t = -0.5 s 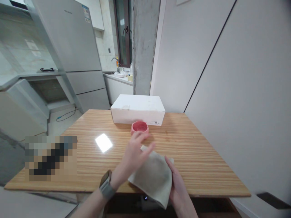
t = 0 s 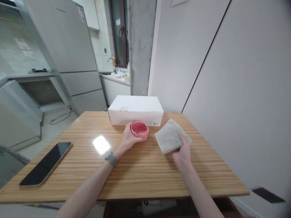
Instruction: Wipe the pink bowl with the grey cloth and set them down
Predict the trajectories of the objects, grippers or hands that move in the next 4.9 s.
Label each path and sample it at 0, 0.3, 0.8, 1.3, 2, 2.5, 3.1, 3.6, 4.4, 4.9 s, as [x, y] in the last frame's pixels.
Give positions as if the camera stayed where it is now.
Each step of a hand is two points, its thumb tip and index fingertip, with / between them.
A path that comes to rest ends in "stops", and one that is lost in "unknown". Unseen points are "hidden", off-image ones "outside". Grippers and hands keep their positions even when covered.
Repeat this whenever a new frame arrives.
pink bowl: [140, 131] [145, 132] [147, 136] [142, 139] [135, 145] [139, 142] [140, 141] [142, 142] [142, 143] [146, 138]
grey cloth: [172, 136] [167, 134] [156, 128] [144, 134] [142, 139] [144, 136] [146, 136] [147, 136] [148, 137] [153, 133]
left hand: [146, 137]/[136, 123] [150, 141]/[139, 121] [140, 128]/[148, 128] unknown

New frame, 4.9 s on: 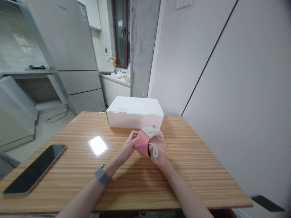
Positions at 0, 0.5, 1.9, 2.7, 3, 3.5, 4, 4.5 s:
left hand: [141, 138]/[144, 135] [146, 144]/[148, 139] [145, 144]/[146, 140] [145, 142]/[146, 138] [151, 151]/[150, 136] [143, 139]/[146, 137] [147, 145]/[147, 136] [146, 143]/[148, 139]
right hand: [150, 147]/[147, 150] [152, 146]/[149, 151] [147, 153]/[144, 153] [147, 154]/[144, 154] [157, 143]/[154, 149] [149, 150]/[146, 153] [154, 147]/[151, 153] [151, 148]/[151, 155]

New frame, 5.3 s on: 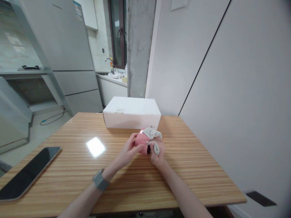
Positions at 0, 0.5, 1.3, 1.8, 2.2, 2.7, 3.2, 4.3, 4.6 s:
pink bowl: [144, 142] [140, 147] [133, 136] [137, 142] [141, 138] [141, 140] [142, 147] [141, 145] [135, 136]
grey cloth: [153, 137] [148, 142] [153, 133] [148, 135] [152, 135] [152, 132] [150, 133] [147, 131] [147, 136]
left hand: [144, 144]/[144, 136] [141, 139]/[145, 136] [123, 128]/[134, 130] [130, 130]/[139, 134] [134, 132]/[140, 130] [134, 134]/[138, 134] [135, 135]/[142, 138] [135, 134]/[141, 138] [130, 132]/[131, 128]
right hand: [151, 144]/[149, 151] [143, 154]/[141, 156] [164, 128]/[155, 126] [149, 134]/[142, 134] [154, 135]/[148, 132] [154, 133]/[146, 132] [155, 133]/[148, 135] [152, 132]/[145, 131] [151, 135]/[147, 129]

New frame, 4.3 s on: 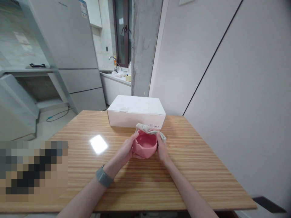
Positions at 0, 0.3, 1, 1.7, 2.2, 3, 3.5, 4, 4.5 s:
pink bowl: [145, 144] [139, 135] [141, 135] [146, 136] [141, 133] [146, 139] [143, 134] [142, 135] [148, 141]
grey cloth: [152, 131] [152, 135] [145, 153] [149, 154] [152, 147] [157, 139] [146, 152] [152, 148] [155, 130]
left hand: [139, 133]/[145, 137] [134, 131]/[135, 127] [145, 146]/[136, 126] [150, 150]/[140, 124] [147, 144]/[134, 125] [146, 141]/[151, 139] [149, 146]/[136, 126] [145, 144]/[136, 124] [152, 151]/[145, 135]
right hand: [158, 132]/[150, 131] [156, 135]/[152, 129] [151, 135]/[142, 134] [151, 134]/[145, 134] [155, 133]/[151, 131] [161, 131]/[155, 129] [151, 135]/[145, 133] [155, 133]/[151, 131] [162, 131]/[154, 128]

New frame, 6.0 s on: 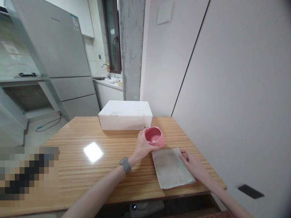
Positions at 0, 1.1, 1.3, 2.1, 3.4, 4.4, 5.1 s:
pink bowl: [155, 137] [171, 137] [169, 137] [169, 137] [169, 137] [171, 137] [119, 134]
grey cloth: [172, 167] [182, 165] stops
left hand: [163, 147]/[153, 129] [176, 148]/[167, 129] [155, 150]/[155, 147] [124, 164]/[122, 171] [124, 164]/[122, 172] [177, 145]/[168, 128] [123, 136]/[117, 125]
right hand: [180, 154]/[179, 154] [194, 153]/[192, 151] [179, 156]/[177, 155] [140, 165]/[139, 171] [139, 166]/[139, 173] [142, 169]/[140, 172] [140, 164]/[140, 171]

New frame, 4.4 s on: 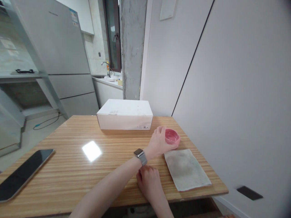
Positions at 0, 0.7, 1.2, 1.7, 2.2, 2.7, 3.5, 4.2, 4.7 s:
pink bowl: [171, 138] [118, 134] [98, 135] stops
grey cloth: [186, 168] [186, 168] [186, 168] [183, 170] [127, 175] [71, 175] stops
left hand: [178, 147]/[169, 129] [122, 137]/[116, 125] [103, 136]/[95, 127] [120, 143]/[119, 133] [117, 158]/[120, 158] [64, 163]/[61, 159] [118, 168]/[117, 176] stops
right hand: [141, 171]/[139, 174] [139, 166]/[139, 173] [163, 161]/[164, 166] [186, 156]/[188, 155] [153, 157]/[153, 156] [155, 164]/[155, 166] [136, 171]/[137, 178] stops

